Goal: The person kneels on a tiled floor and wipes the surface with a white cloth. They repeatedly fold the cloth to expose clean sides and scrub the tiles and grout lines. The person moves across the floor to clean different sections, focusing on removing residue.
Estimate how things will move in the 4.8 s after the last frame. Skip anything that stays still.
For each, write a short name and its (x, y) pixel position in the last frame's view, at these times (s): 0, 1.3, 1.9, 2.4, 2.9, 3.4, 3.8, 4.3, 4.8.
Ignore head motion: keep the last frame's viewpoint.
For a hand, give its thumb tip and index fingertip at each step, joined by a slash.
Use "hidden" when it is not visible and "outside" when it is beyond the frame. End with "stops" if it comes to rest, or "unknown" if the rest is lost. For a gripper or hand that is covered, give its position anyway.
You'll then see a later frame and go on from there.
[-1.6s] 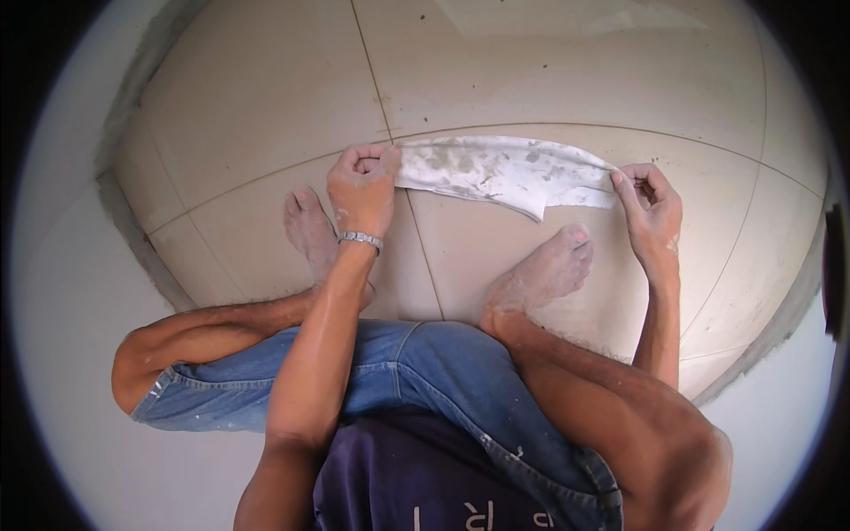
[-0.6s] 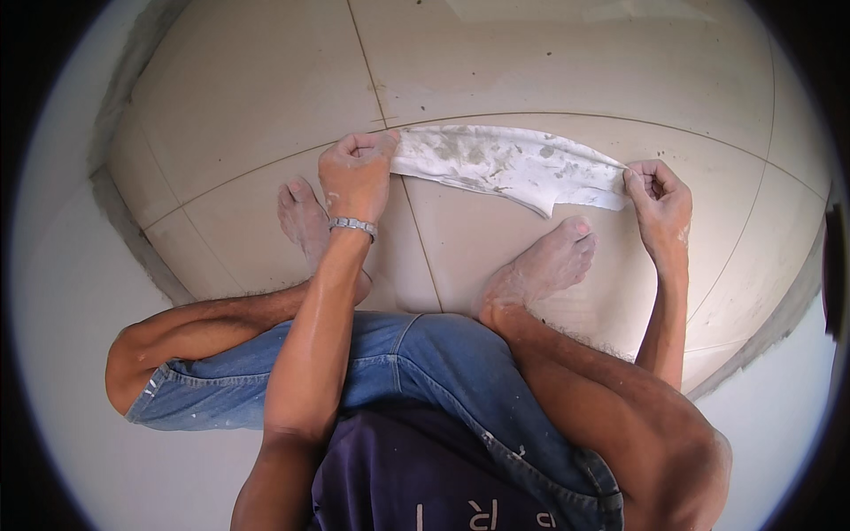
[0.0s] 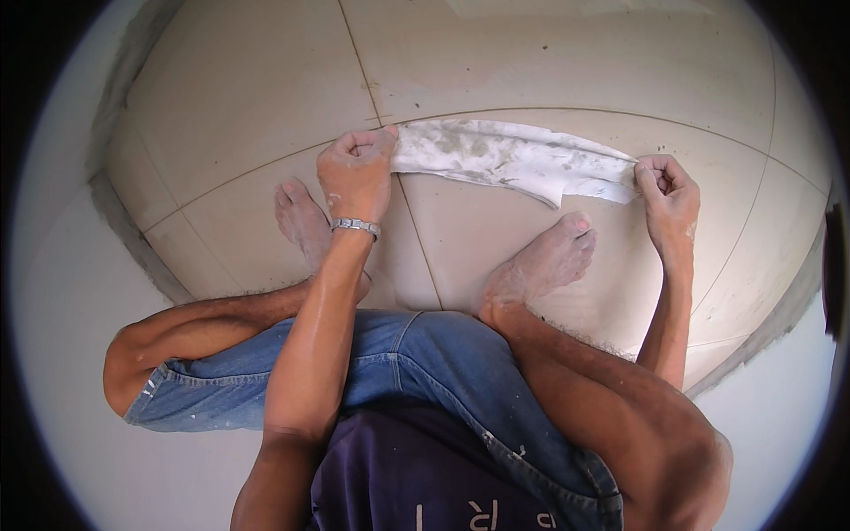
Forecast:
stained white cloth: (513, 157) (516, 166) (610, 207) (540, 182) (531, 176) (527, 166) (528, 166) (528, 167) (508, 174)
left hand: (394, 128)/(381, 146) (389, 136)/(382, 158) (504, 222)/(492, 225) (409, 193)/(411, 185) (400, 186)/(400, 178) (394, 180)/(401, 170) (386, 186)/(394, 176) (400, 208)/(409, 198) (443, 239)/(455, 237)
right hand: (640, 165)/(637, 168) (654, 171)/(652, 171) (698, 205)/(694, 208) (604, 179)/(609, 158) (595, 180)/(600, 149) (598, 176)/(602, 142) (595, 179)/(598, 141) (588, 178)/(595, 136) (561, 170)/(558, 127)

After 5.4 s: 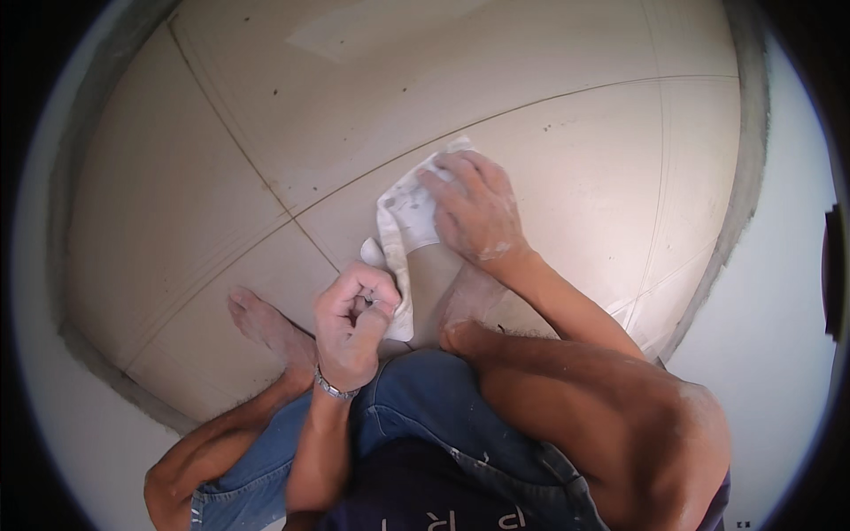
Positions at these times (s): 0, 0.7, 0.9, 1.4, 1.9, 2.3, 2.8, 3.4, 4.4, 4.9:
stained white cloth: (404, 223) (523, 181) (543, 196) outside outside (563, 17) (558, 23) (554, 23) stops
left hand: (388, 302)/(392, 298) (486, 252)/(494, 245) (488, 209)/(499, 205) (405, 17)/(423, 7) (479, 55)/(498, 33) (510, 71)/(533, 66) (500, 76)/(522, 71) (497, 75)/(522, 73) (478, 63)/(496, 61) (471, 60)/(494, 55)
right hand: (446, 203)/(430, 172) (573, 177)/(572, 165) (588, 196)/(589, 188) (616, 21)/(611, 12) (639, 45)/(618, 21) (627, 91)/(617, 45) (624, 100)/(626, 53) (631, 85)/(629, 53) (627, 96)/(627, 52) (627, 97)/(626, 55)

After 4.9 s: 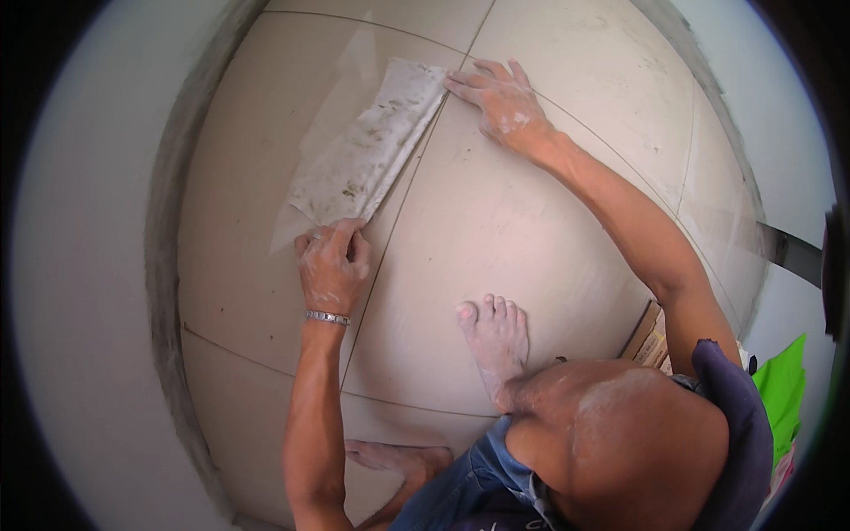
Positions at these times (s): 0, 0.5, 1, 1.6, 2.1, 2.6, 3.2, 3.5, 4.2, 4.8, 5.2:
stained white cloth: (372, 149) (373, 146) (376, 135) (385, 143) (387, 142) (385, 148) (387, 151) (390, 153) (389, 153) (383, 158) (366, 154)
left hand: (352, 237)/(357, 224) (333, 227)/(333, 217) (331, 199)/(314, 192) (336, 225)/(322, 215) (330, 229)/(321, 206) (333, 235)/(319, 232) (331, 243)/(318, 238) (331, 245)/(317, 239) (335, 245)/(319, 234) (326, 253)/(311, 244) (323, 242)/(307, 234)
right hand: (490, 110)/(451, 79) (490, 117)/(447, 85) (485, 119)/(450, 83) (486, 121)/(450, 87) (487, 126)/(454, 91) (481, 133)/(451, 100) (478, 139)/(448, 108) (477, 136)/(449, 109) (477, 137)/(449, 109) (473, 144)/(441, 119) (445, 106)/(435, 108)

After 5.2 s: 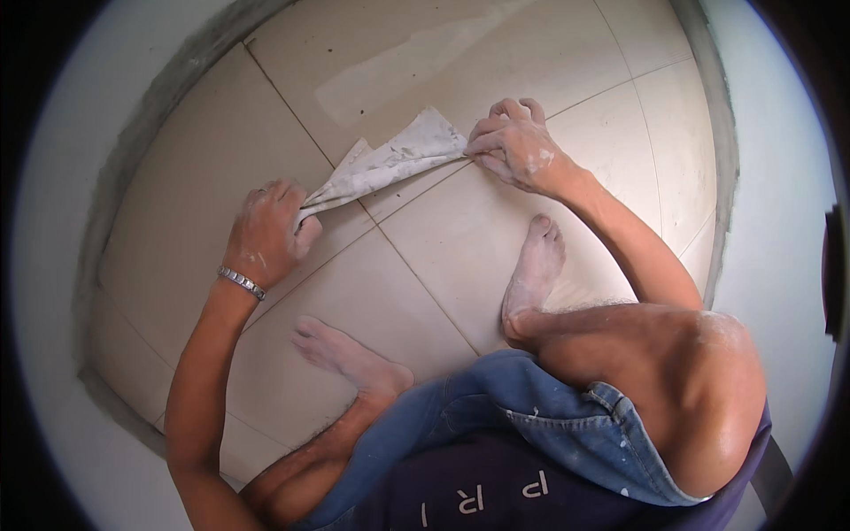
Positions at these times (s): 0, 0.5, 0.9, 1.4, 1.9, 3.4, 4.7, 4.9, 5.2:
stained white cloth: (388, 162) (381, 163) (378, 163) (369, 172) (358, 177) (334, 193) (645, 190) (643, 165) (643, 163)
left hand: (306, 220)/(297, 204) (305, 229)/(297, 207) (287, 234)/(280, 215) (277, 243)/(271, 224) (269, 247)/(262, 232) (234, 255)/(228, 240) (627, 191)/(611, 190) (568, 60)/(565, 56) (512, 38)/(534, 36)
right hand: (484, 158)/(475, 153) (469, 151)/(468, 147) (455, 145)/(465, 124) (438, 140)/(442, 112) (433, 150)/(434, 123) (394, 175)/(419, 156) (659, 166)/(652, 166) (651, 151)/(655, 149) (657, 150)/(658, 146)

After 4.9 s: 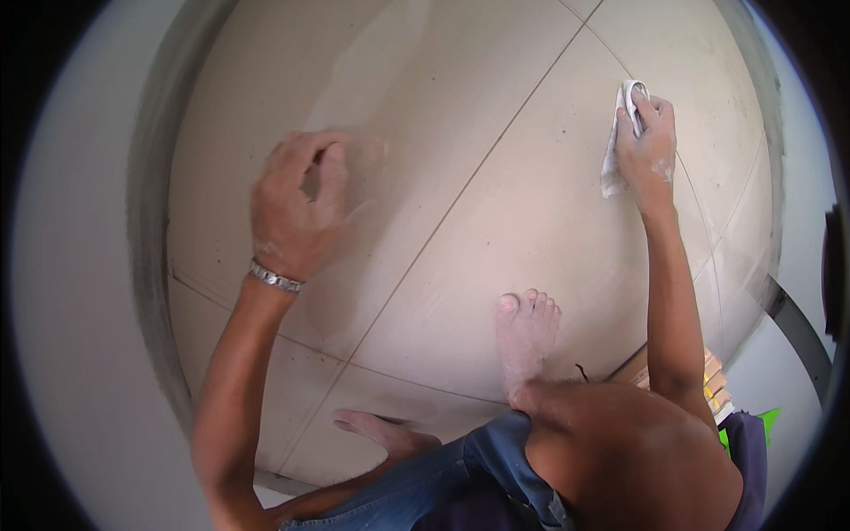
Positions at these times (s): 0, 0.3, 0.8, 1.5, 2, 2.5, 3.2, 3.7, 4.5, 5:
stained white cloth: (620, 135) (616, 135) (670, 248) (443, 306) (466, 297) (448, 303) (455, 275) (502, 21) (374, 106) (387, 129)
left hand: (337, 153)/(337, 141) (288, 168)/(301, 142) (317, 154)/(322, 126) (308, 141)/(312, 116) (302, 144)/(301, 116) (308, 140)/(305, 111) (318, 130)/(316, 104) (319, 145)/(320, 129) (297, 135)/(294, 103) (387, 175)/(399, 157)
right hand: (622, 106)/(629, 93) (628, 102)/(630, 88) (686, 233)/(681, 219) (446, 316)/(444, 300) (446, 306)/(440, 294) (432, 312)/(422, 300) (446, 286)/(446, 272) (507, 29)/(510, 9) (398, 156)/(390, 155) (611, 204)/(630, 201)

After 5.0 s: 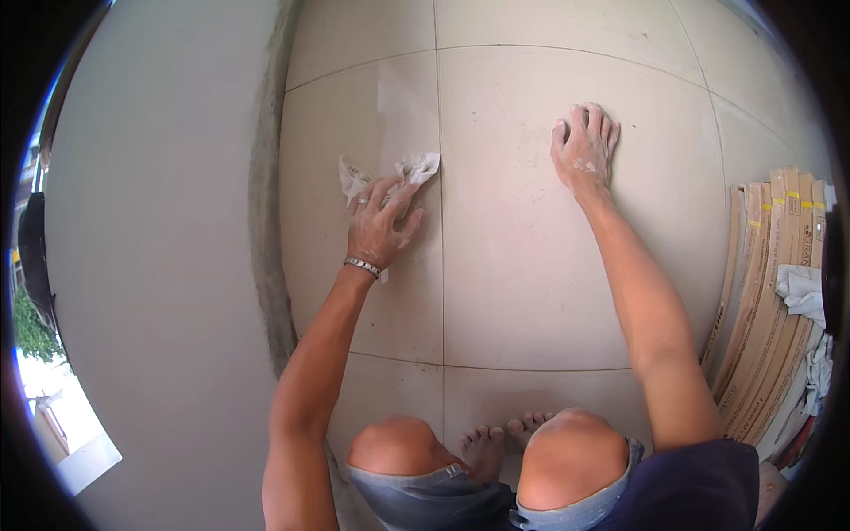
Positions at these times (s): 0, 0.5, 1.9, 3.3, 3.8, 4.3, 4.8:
stained white cloth: (385, 181) (368, 114) (360, 199) (376, 212) (389, 181) (458, 133) (570, 314)
left hand: (403, 207)/(402, 193) (385, 124)/(379, 112) (394, 177)/(376, 149) (416, 222)/(433, 205) (396, 148)/(400, 134) (422, 85)/(427, 73) (556, 336)/(552, 339)
right hand: (564, 129)/(576, 114) (563, 127)/(575, 112) (569, 127)/(581, 112) (598, 114)/(606, 117) (580, 134)/(583, 135) (460, 152)/(469, 144) (585, 325)/(566, 315)

